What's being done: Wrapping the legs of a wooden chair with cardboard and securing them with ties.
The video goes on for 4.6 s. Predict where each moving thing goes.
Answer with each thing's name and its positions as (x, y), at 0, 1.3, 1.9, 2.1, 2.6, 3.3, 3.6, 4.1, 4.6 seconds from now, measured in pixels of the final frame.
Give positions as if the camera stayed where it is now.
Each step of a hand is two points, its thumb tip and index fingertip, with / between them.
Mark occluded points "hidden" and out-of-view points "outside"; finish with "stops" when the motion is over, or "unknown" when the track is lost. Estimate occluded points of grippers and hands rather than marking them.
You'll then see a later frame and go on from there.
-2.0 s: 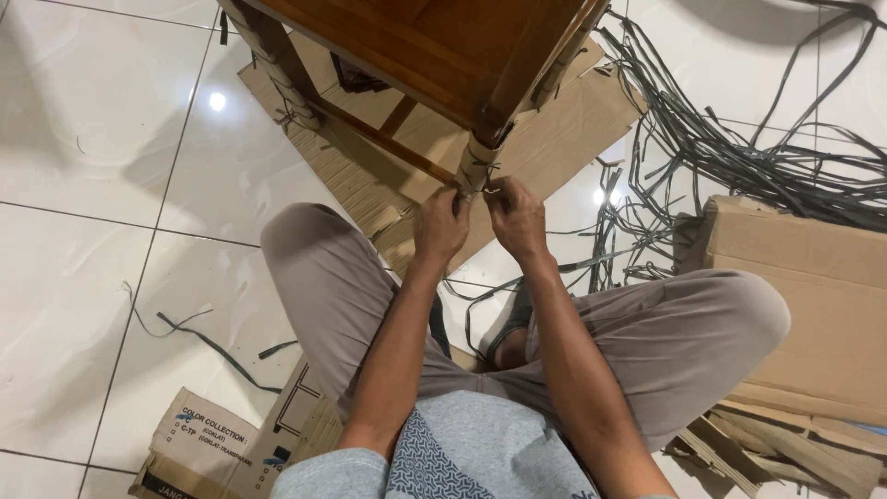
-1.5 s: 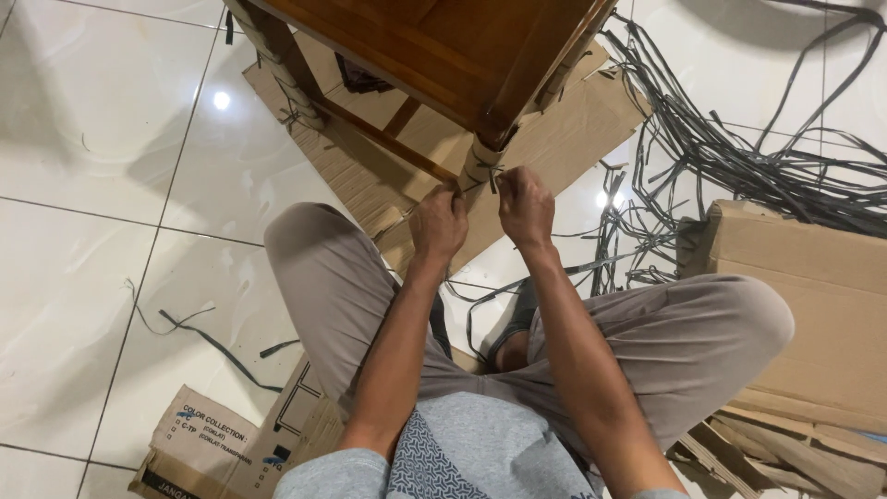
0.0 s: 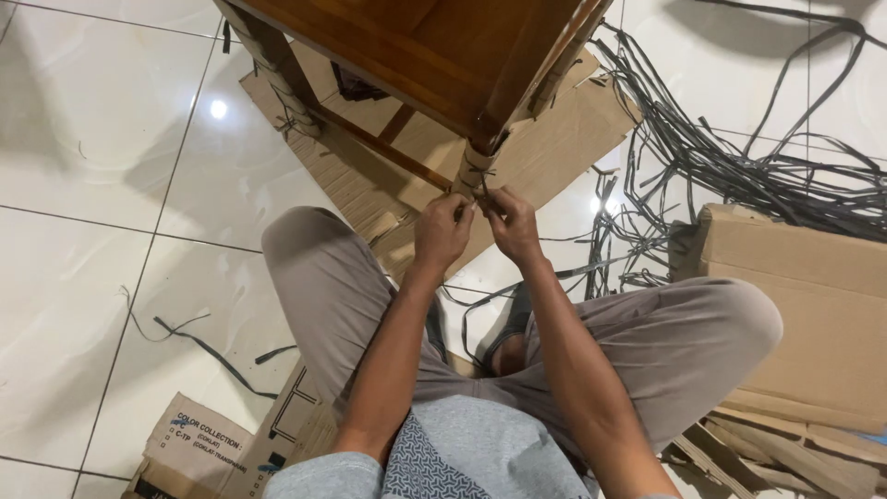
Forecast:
black plastic tie strip: (475, 197) (478, 191) (475, 190) (473, 190) (472, 194) (472, 188) (472, 191) (473, 225) (473, 225)
left hand: (472, 207)/(469, 209) (471, 193)/(465, 192) (468, 195)/(465, 199) (465, 196)/(462, 195) (466, 202)/(462, 195) (452, 197)/(450, 190) (451, 202)/(449, 189) (470, 218)/(464, 216) (544, 274)/(541, 270)
right hand: (484, 209)/(476, 200) (477, 196)/(476, 198) (473, 199)/(471, 192) (471, 203)/(470, 193) (471, 206)/(470, 198) (482, 204)/(482, 201) (477, 212)/(476, 212) (482, 236)/(483, 238) (534, 281)/(530, 283)

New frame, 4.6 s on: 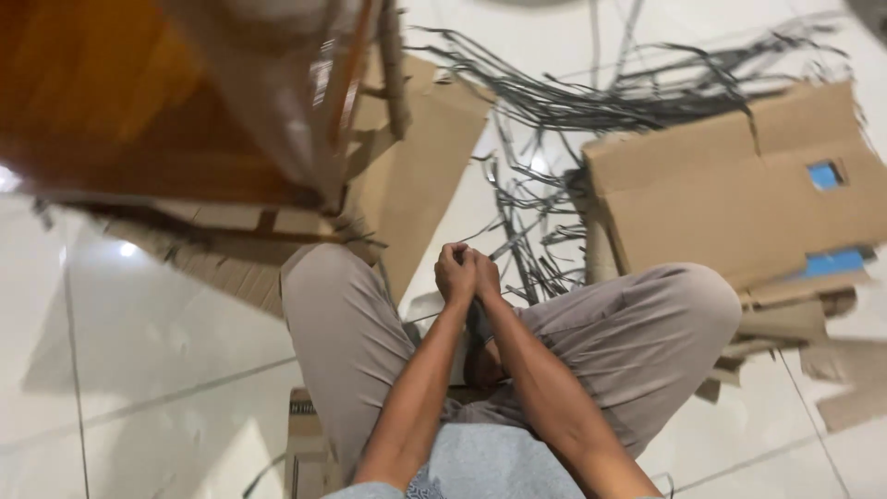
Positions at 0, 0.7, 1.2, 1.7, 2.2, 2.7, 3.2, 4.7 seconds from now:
black plastic tie strip: hidden hidden (563, 320) (562, 332) (589, 332) (572, 318) (595, 277) (438, 270)
left hand: (467, 250)/(463, 247) (567, 307)/(564, 303) (558, 324)/(555, 317) (557, 348)/(555, 349) (590, 357)/(582, 359) (578, 304)/(579, 311) (557, 228)/(560, 232) (413, 262)/(417, 259)
right hand: (462, 259)/(462, 262) (576, 320)/(580, 318) (580, 341)/(579, 320) (565, 343)/(561, 322) (598, 323)/(597, 312) (568, 324)/(567, 317) (638, 316)/(639, 316) (463, 273)/(469, 279)

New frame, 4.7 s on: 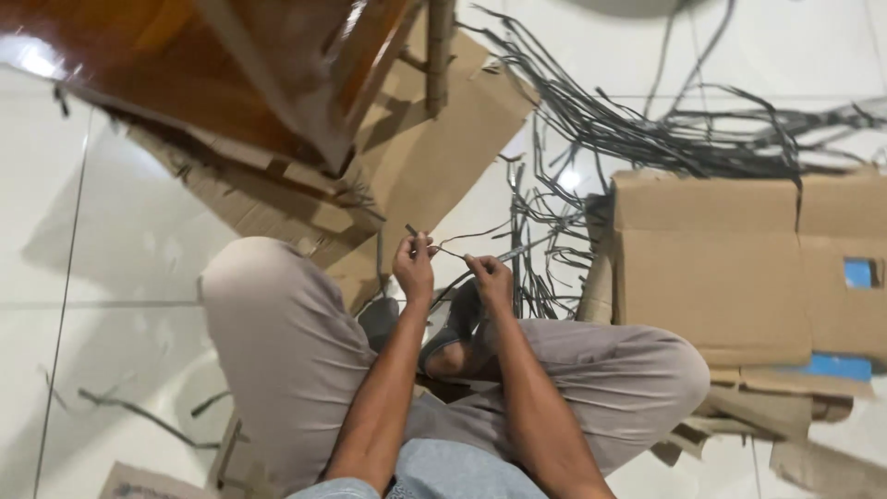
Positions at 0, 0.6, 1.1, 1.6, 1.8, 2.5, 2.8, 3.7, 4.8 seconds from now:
black plastic tie strip: (443, 249) (360, 227) (351, 179) (348, 196) (354, 199) (319, 222) (319, 209) (327, 213) (340, 205)
left hand: (422, 235)/(427, 234) (307, 213)/(304, 205) (342, 188)/(346, 170) (321, 199)/(315, 205) (326, 209)/(326, 213) (327, 228)/(335, 215) (331, 227)/(349, 232) (339, 217)/(347, 213) (317, 189)/(320, 191)
right hand: (467, 259)/(471, 267) (407, 200)/(409, 210) (344, 169)/(355, 177) (370, 186)/(376, 187) (381, 193)/(389, 197) (305, 228)/(319, 230) (299, 215)/(306, 208) (307, 227)/(319, 228) (365, 164)/(362, 171)

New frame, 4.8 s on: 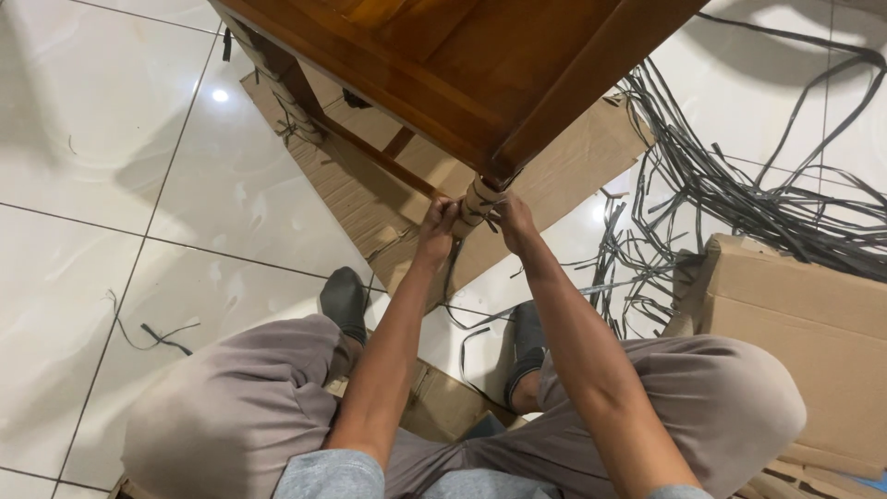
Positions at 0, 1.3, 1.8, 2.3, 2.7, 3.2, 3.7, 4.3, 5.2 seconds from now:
left hand: (456, 203)/(458, 206) (429, 192)/(431, 199) (430, 197)/(432, 203) (460, 236)/(460, 237) (477, 236)/(474, 245) (478, 236)/(475, 241) (470, 240)/(468, 243) (456, 247)/(459, 245) (458, 234)/(457, 227)
right hand: (498, 187)/(487, 191) (502, 219)/(498, 207) (503, 214)/(497, 210) (489, 234)/(488, 232) (471, 249)/(468, 252) (478, 243)/(478, 242) (477, 244)/(478, 237) (471, 238)/(468, 233) (470, 237)/(472, 235)

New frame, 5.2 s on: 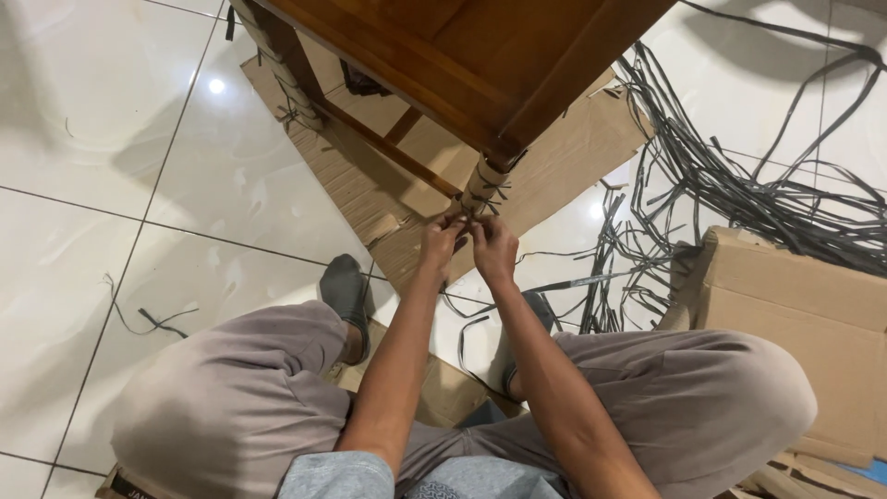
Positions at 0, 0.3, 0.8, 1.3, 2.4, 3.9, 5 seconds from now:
left hand: (463, 222)/(461, 216) (464, 221)/(465, 215) (465, 227)/(463, 230) (458, 221)/(457, 220) (471, 225)/(471, 225) (481, 216)/(475, 214) (476, 218)/(474, 215)

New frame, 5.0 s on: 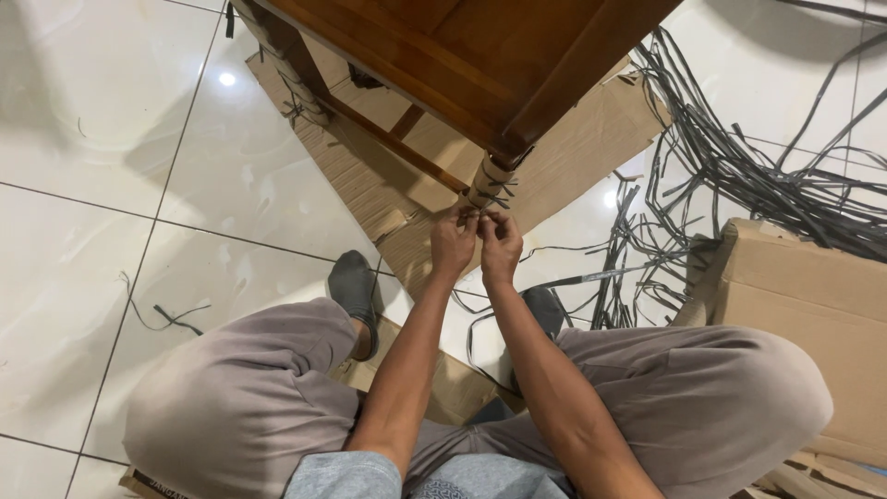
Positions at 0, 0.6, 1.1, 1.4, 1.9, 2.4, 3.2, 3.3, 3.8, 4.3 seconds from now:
left hand: (477, 216)/(475, 213) (476, 215)/(473, 218) (469, 220)/(477, 223) (474, 222)/(473, 224) (474, 217)/(470, 210) (471, 212)/(466, 210) (478, 215)/(482, 226) (478, 217)/(482, 226) (481, 219)/(477, 217) (480, 254)/(476, 256)
right hand: (485, 216)/(484, 213) (483, 217)/(482, 214) (485, 215)/(483, 213) (487, 214)/(484, 213) (487, 214)/(482, 213) (481, 222)/(481, 221) (483, 228)/(482, 231) (482, 228)/(481, 230) (478, 232)/(478, 236) (497, 253)/(497, 255)

